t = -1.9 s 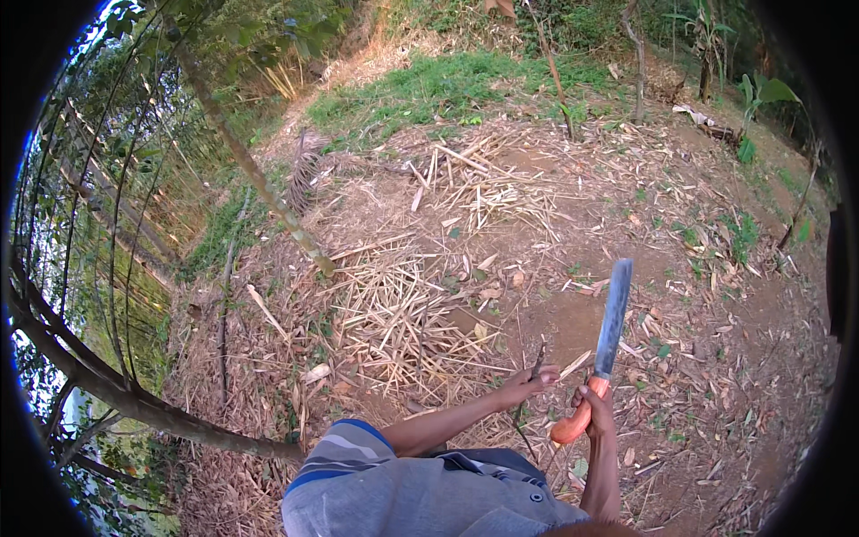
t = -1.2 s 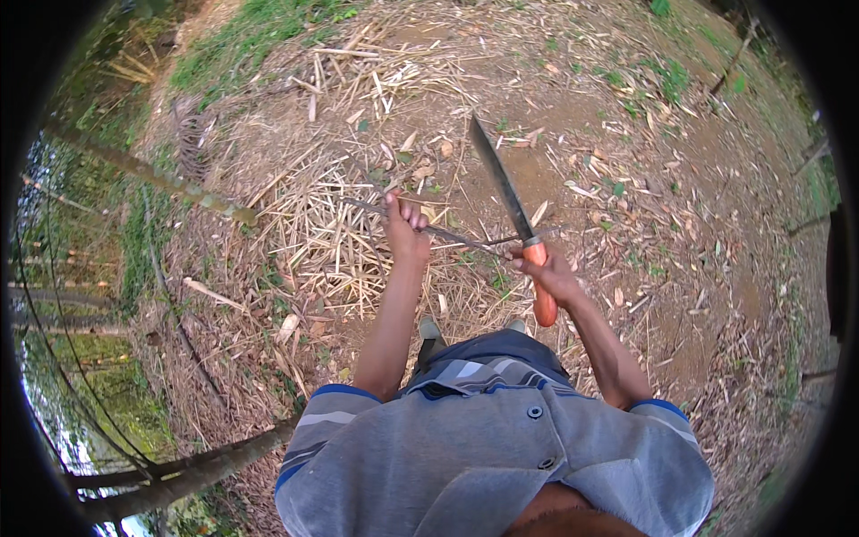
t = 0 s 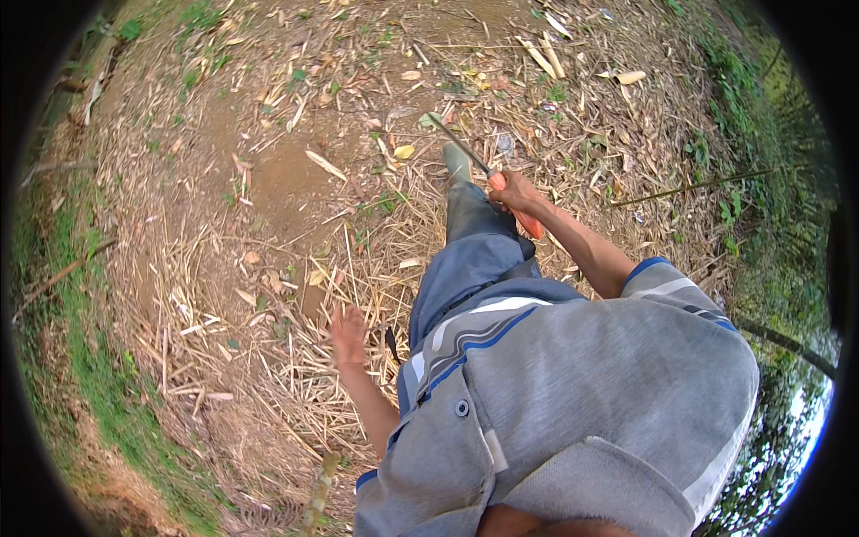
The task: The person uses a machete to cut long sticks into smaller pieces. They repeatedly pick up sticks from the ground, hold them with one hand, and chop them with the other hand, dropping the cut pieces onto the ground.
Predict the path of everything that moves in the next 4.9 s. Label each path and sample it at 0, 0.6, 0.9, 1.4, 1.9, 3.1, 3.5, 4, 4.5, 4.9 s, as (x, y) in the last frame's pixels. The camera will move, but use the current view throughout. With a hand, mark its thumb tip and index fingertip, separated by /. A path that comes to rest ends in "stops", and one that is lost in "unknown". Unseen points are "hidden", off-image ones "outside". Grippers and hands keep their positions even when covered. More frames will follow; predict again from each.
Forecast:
machete with orange handle: (481, 165) (497, 88) (474, 74) (468, 73) (385, 6) outside (196, 21) hidden (171, 59) (153, 80)
pale branched bamboo stick: (454, 75) (454, 75) (458, 76) (468, 85) (416, 26) (127, 88) (104, 110) (108, 118) (88, 145) (129, 133)
left hand: (333, 321)/(338, 311) (410, 245)/(415, 251) (413, 171)/(417, 180) (431, 82)/(427, 82) (398, 18)/(395, 10) (73, 101)/(87, 97) unknown
right hand: (490, 194)/(497, 185) (493, 105)/(498, 106) (471, 85)/(476, 85) (472, 85)/(481, 83) (413, 13)/(415, 12) outside (223, 4)/(218, 10) unknown

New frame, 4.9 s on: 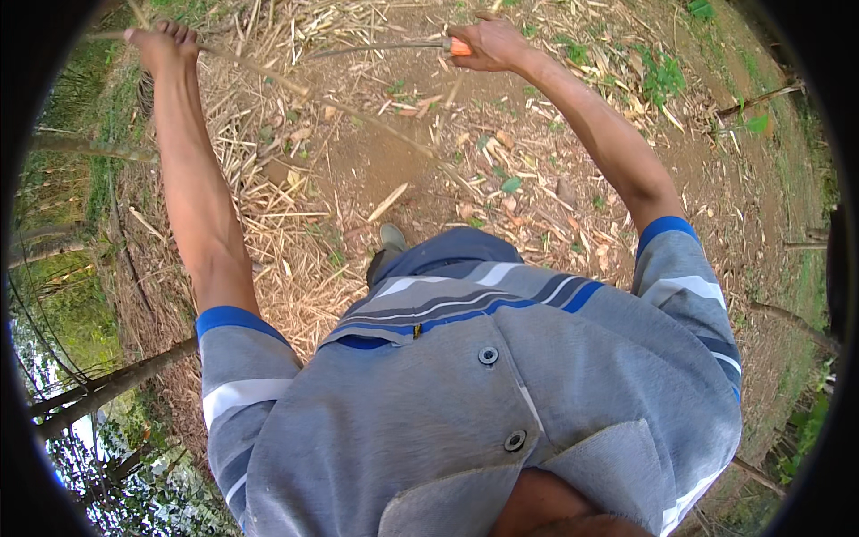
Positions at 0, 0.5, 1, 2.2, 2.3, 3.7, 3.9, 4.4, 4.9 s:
machete with orange handle: (409, 46) (525, 193) (530, 191) (331, 71) (320, 118) (345, 105) (363, 112) outside (265, 75)
pale branched bamboo stick: (262, 74) (260, 205) (229, 175) (121, 71) (113, 115) (65, 281) (114, 279) (143, 191) (132, 194)
left hand: (129, 42)/(166, 31) (213, 224)/(233, 219) (221, 180)/(245, 171) unknown
right hand: (455, 60)/(457, 37) (534, 220)/(536, 210) (532, 227)/(538, 219) (350, 73)/(356, 63) (350, 114)/(355, 105) (350, 99)/(343, 94) (386, 117)/(385, 113) unknown

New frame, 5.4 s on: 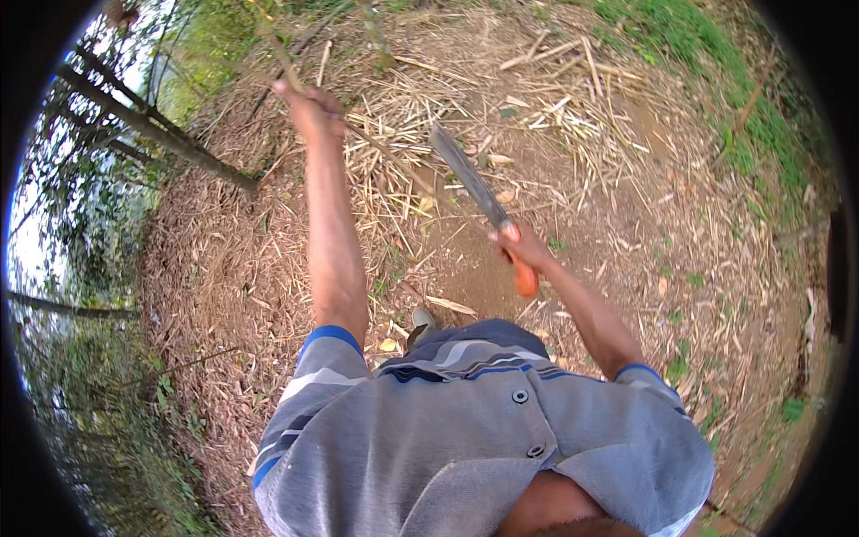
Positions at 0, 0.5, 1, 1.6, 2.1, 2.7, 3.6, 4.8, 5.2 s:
machete with orange handle: (490, 208) (499, 260) (592, 215) (513, 164) (445, 90) (455, 123) (356, 157) (416, 131) (420, 127)
pale branched bamboo stick: (342, 121) (560, 254) (469, 229) (440, 236) (407, 161) (315, 171) (335, 187) (307, 148) (309, 147)
left hand: (272, 91)/(311, 101) (622, 233)/(609, 238) (416, 237)/(434, 229) (417, 264)/(414, 269) (386, 193)/(392, 213) (305, 195)/(313, 210) (340, 187)/(335, 186) (267, 144)/(279, 136) (268, 153)/(280, 143)
right hand: (491, 237)/(499, 240) (505, 296)/(517, 287) (572, 251)/(575, 253) (506, 204)/(516, 197) (424, 124)/(436, 123) (445, 153)/(451, 149) (361, 184)/(373, 178) (411, 161)/(432, 151) (411, 154)/(432, 144)

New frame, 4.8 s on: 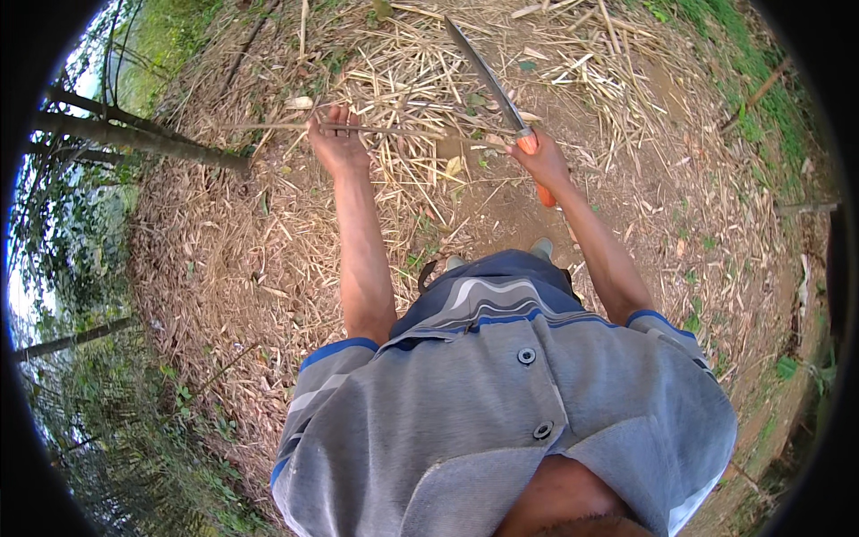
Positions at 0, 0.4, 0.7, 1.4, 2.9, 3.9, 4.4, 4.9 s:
machete with orange handle: (510, 113) (514, 109) (522, 108) (452, 103) (501, 103) (500, 173) (495, 120) (501, 120)
pale branched bamboo stick: (369, 130) (369, 127) (363, 112) (331, 80) (279, 61) (264, 35) (308, 90) (474, 148)
left hand: (307, 126)/(322, 113) (303, 136)/(322, 123) (286, 110)/(314, 106) (333, 75)/(353, 89) (273, 59)/(298, 67) (236, 42)/(270, 49) (276, 86)/(294, 70) (478, 152)/(480, 133)
right hand: (508, 151)/(525, 138) (507, 142)/(525, 130) (516, 154)/(532, 142) (477, 161)/(489, 142) (507, 161)/(515, 143) (496, 194)/(503, 181) (496, 158)/(511, 142) (510, 167)/(521, 152)

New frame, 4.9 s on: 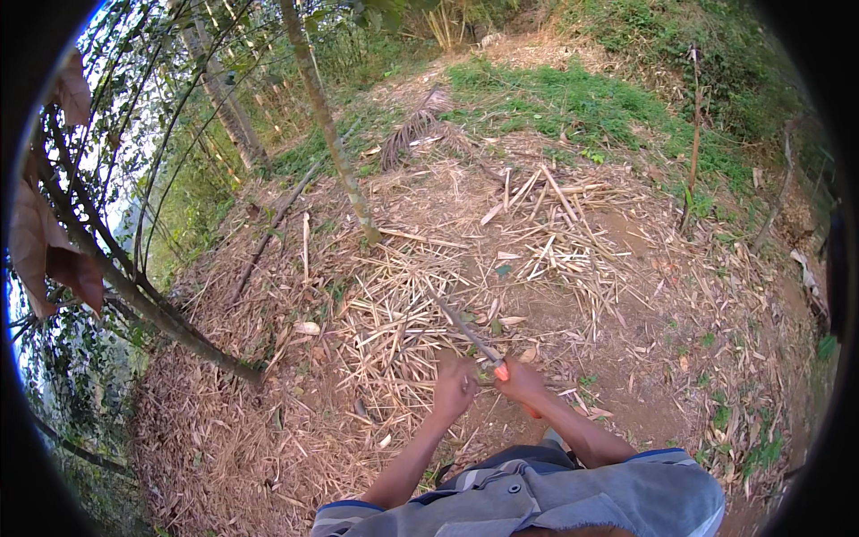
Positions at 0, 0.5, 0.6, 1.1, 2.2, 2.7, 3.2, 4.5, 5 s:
machete with orange handle: (481, 346) (466, 353) (462, 347) (505, 356) (541, 372) (498, 357) hidden (565, 438) (497, 326)
pale branched bamboo stick: (463, 376) (458, 382) (418, 361) (351, 331) (392, 282) (322, 336) (319, 313) hidden hidden
left hand: (467, 378)/(465, 363) (455, 390)/(453, 382) (425, 374)/(425, 370) (344, 322)/(352, 314) (404, 296)/(396, 305) (262, 326)/(293, 329) (254, 311)/(286, 308) (394, 442)/(397, 446) (372, 440)/(374, 443)
right hand: (496, 383)/(502, 367) (475, 388)/(479, 375) (475, 384)/(479, 371) (503, 392)/(509, 385) (535, 402)/(542, 399) (503, 404)/(506, 390) unknown

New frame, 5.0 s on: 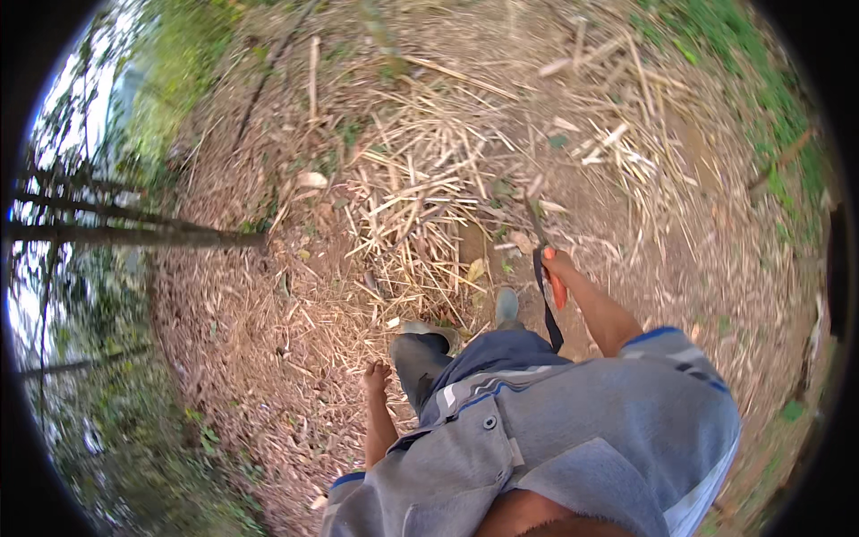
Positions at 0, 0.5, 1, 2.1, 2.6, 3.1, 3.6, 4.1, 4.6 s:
machete with orange handle: (545, 246) (531, 305) (451, 229) (354, 122) (372, 137) (298, 96) (303, 79) (326, 73) (348, 69)
left hand: (380, 360)/(382, 359) (316, 331)/(321, 330) (267, 270)/(271, 272) (230, 237)/(233, 240) (243, 181)/(246, 183) (230, 168)/(232, 171) (254, 124)/(256, 126) (290, 104)/(288, 106) (276, 91)/(278, 97)
right hand: (542, 263)/(547, 263) (524, 307)/(529, 313) (446, 251)/(459, 245) (353, 131)/(361, 131) (365, 147)/(376, 147) (290, 102)/(300, 95) (294, 86)/(302, 84) (339, 79)/(349, 79) (338, 72)/(345, 72)

